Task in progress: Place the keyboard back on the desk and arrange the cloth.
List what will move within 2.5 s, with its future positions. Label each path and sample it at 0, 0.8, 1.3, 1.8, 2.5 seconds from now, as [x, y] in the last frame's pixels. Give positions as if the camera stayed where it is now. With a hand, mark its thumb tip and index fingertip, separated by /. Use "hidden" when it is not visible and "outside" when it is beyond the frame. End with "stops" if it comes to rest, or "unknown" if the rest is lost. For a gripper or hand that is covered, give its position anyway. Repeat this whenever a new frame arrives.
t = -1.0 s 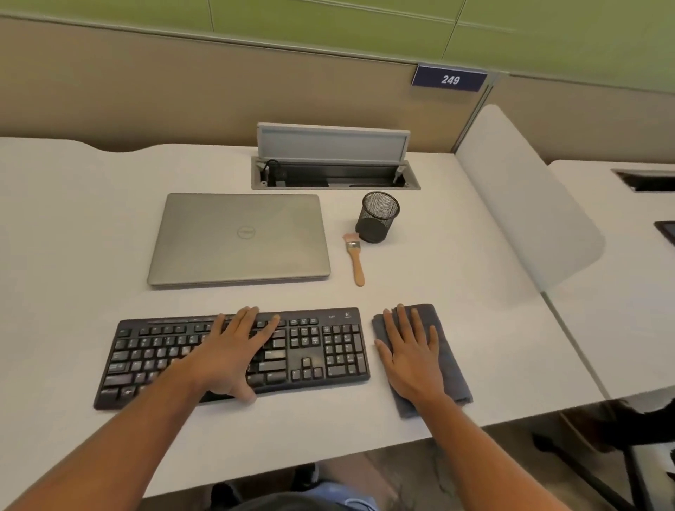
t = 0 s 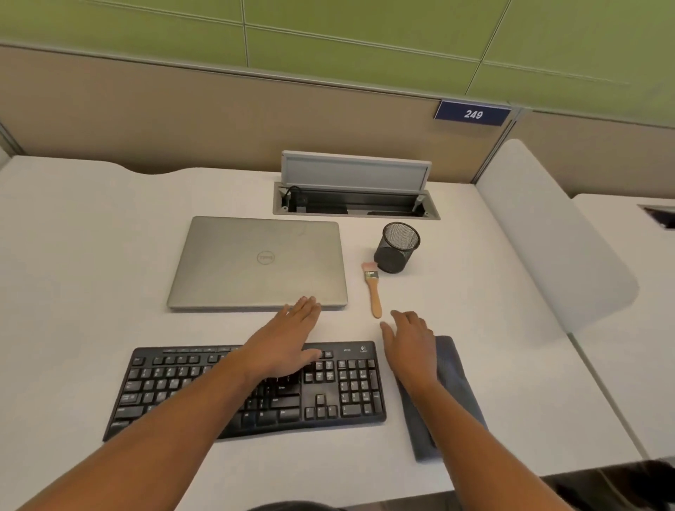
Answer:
small wooden-handled brush: [373, 289] [367, 281] [419, 226] [411, 236] hidden
left hand: [323, 345]/[320, 298] [333, 340]/[336, 306] [377, 252]/[373, 218] [402, 250]/[399, 204] [400, 255]/[398, 206]
right hand: [386, 324]/[392, 319] [387, 298]/[385, 299] [443, 238]/[441, 232] [423, 249]/[419, 238] [409, 258]/[403, 254]

